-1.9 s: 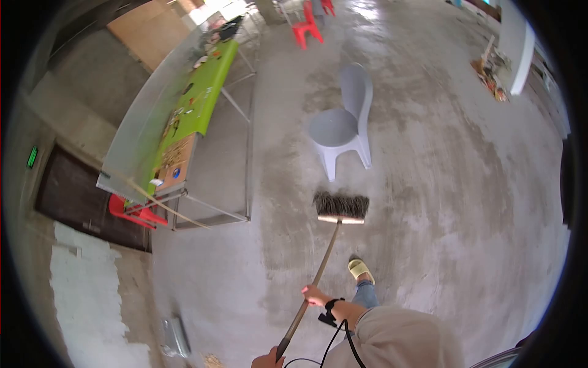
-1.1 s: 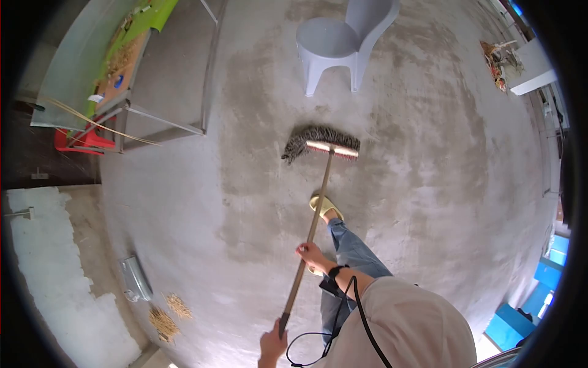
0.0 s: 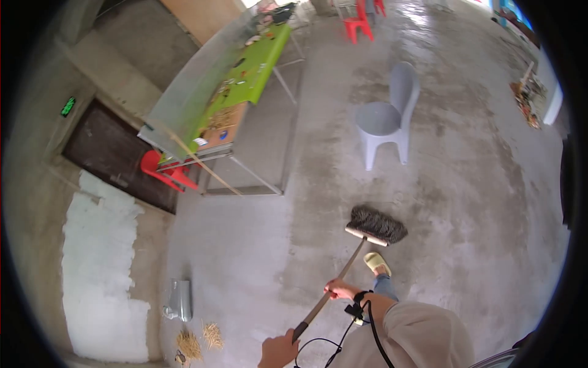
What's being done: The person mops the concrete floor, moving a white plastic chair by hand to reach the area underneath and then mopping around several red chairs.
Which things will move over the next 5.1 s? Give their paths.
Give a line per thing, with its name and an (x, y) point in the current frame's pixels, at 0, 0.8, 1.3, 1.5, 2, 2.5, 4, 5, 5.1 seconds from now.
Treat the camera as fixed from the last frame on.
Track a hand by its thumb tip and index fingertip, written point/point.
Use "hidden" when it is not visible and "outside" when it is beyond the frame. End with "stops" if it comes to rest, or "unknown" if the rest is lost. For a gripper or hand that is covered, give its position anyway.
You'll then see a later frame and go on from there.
string mop with wooden handle: (345, 270) (322, 223) (302, 191) (304, 189) (290, 119) (307, 93) (283, 130) (280, 79) (277, 87)
left hand: (297, 344)/(290, 334) (322, 286)/(315, 284) (266, 250)/(264, 245) (266, 249)/(264, 244) (278, 134)/(281, 136) (291, 106)/(293, 107) (255, 161)/(256, 162) (262, 97)/(261, 101) (256, 105)/(255, 109)
right hand: (324, 289)/(325, 290) (320, 242)/(318, 242) (281, 225)/(294, 222) (284, 228)/(288, 228) (299, 136)/(302, 132) (308, 110)/(313, 109) (271, 149)/(277, 150) (269, 95)/(270, 99) (265, 104)/(266, 108)

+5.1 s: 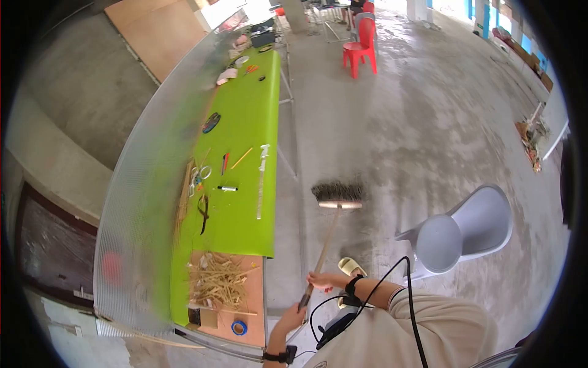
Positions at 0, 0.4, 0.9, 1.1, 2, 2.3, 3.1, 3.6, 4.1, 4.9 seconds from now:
string mop with wooden handle: (327, 241) (326, 279) (331, 259) (342, 221) (337, 131) (326, 146) (350, 133) (359, 85) (351, 119) (335, 212)
left hand: (307, 308)/(304, 311) (310, 364)/(304, 359) (314, 347)/(308, 344) (328, 296)/(324, 296) (320, 169)/(314, 169) (306, 192)/(298, 189) (350, 156)/(344, 153) (355, 106)/(350, 107) (341, 149)/(334, 150) (362, 271)/(358, 275)
right hand: (308, 280)/(309, 281) (312, 327)/(314, 330) (318, 312)/(318, 310) (330, 266)/(331, 261) (378, 179)/(376, 179) (335, 182)/(337, 191) (347, 150)/(346, 152) (431, 129)/(429, 130) (378, 162)/(378, 167) (339, 235)/(342, 232)

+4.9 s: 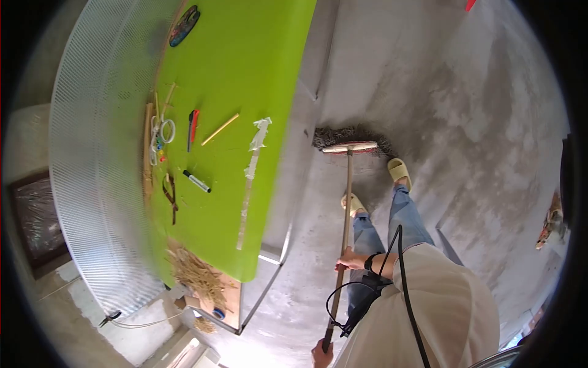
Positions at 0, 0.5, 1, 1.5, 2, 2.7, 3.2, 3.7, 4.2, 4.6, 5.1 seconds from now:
string mop with wooden handle: (346, 228) (379, 95) (414, 57) (391, 108) (360, 164) (400, 90) (436, 28) (416, 123) (400, 183) (439, 172) (496, 136)
left hand: (331, 343)/(326, 341) (367, 172)/(359, 173) (407, 132)/(399, 133) (350, 233)/(335, 231) (325, 290)/(320, 287) (385, 184)/(373, 183) (423, 73)/(414, 77) (373, 219)/(359, 208) (346, 310)/(332, 309) (380, 277)/(374, 271) (499, 175)/(496, 169)
right hand: (337, 261)/(343, 252) (394, 122)/(391, 115) (492, 165)/(489, 161) (400, 153)/(390, 162) (339, 206)/(340, 203) (387, 125)/(386, 120) (499, 197)/(499, 193) (444, 178)/(432, 184) (367, 208)/(365, 207) (410, 186)/(409, 186) (481, 130)/(476, 128)

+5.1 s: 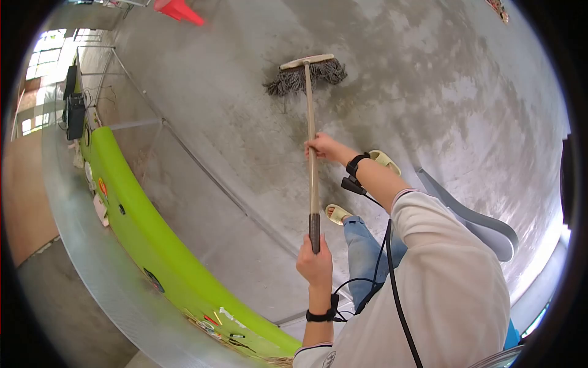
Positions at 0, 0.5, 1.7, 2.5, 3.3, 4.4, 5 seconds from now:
string mop with wooden handle: (312, 152) (316, 192) (308, 167) (340, 226) (345, 215) (356, 97) (340, 203)
left hand: (321, 236)/(313, 237) (321, 315)/(312, 317) (318, 254)/(313, 258) (329, 320)/(321, 321) (334, 322)/(325, 320) (345, 189)/(333, 183) (334, 276)/(326, 269)
right hand: (307, 150)/(306, 147) (307, 210)/(304, 206) (366, 193)/(361, 189) (337, 219)/(343, 219) (339, 257)/(338, 251) (453, 124)/(447, 119) (383, 205)/(380, 196)

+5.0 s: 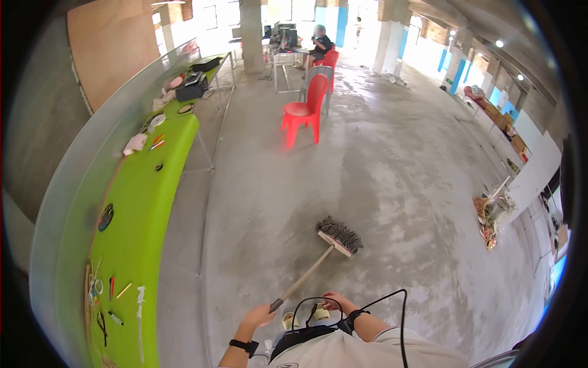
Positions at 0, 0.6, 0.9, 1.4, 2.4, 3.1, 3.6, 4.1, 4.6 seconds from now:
string mop with wooden handle: (311, 270) (316, 270) (322, 266) (321, 264) (349, 228) (338, 284) (346, 288) (345, 227) (351, 147)
left hand: (275, 313)/(270, 309) (297, 304)/(294, 302) (310, 299)/(305, 299) (299, 306)/(301, 296) (327, 324)/(316, 314) (338, 348)/(332, 342) (369, 355)/(365, 353) (354, 281)/(351, 279) (346, 169)/(344, 173)
right hand: (325, 298)/(324, 296) (297, 287)/(296, 286) (308, 286)/(306, 281) (309, 286)/(306, 290) (344, 251)/(346, 249) (322, 316)/(323, 317) (358, 331)/(359, 331) (354, 257)/(350, 255) (389, 191)/(386, 190)

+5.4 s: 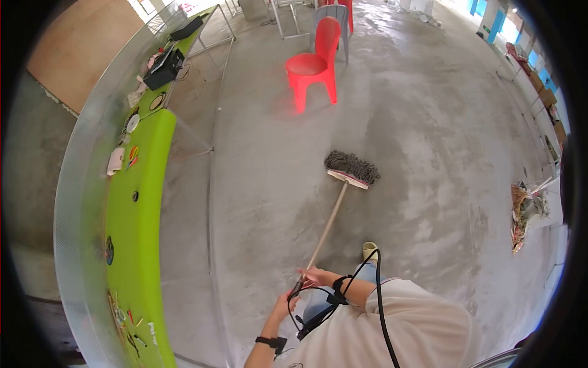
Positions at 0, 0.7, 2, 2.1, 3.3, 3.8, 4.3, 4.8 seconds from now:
string mop with wooden handle: (329, 225) (345, 185) (363, 103) (358, 119) (374, 49) (362, 70) (336, 148) (320, 128)
left hand: (299, 298)/(299, 294) (335, 250)/(330, 244) (342, 142)/(340, 146) (335, 166)/(333, 169) (373, 65)/(374, 67) (355, 95)/(356, 98) (329, 200)/(330, 206) (300, 171)/(299, 173)
right hand: (301, 268)/(305, 273) (330, 233)/(339, 227) (361, 136)/(358, 146) (348, 142)/(344, 155) (411, 99)/(409, 99) (386, 106)/(384, 109) (329, 182)/(332, 183) (314, 146)/(320, 142)

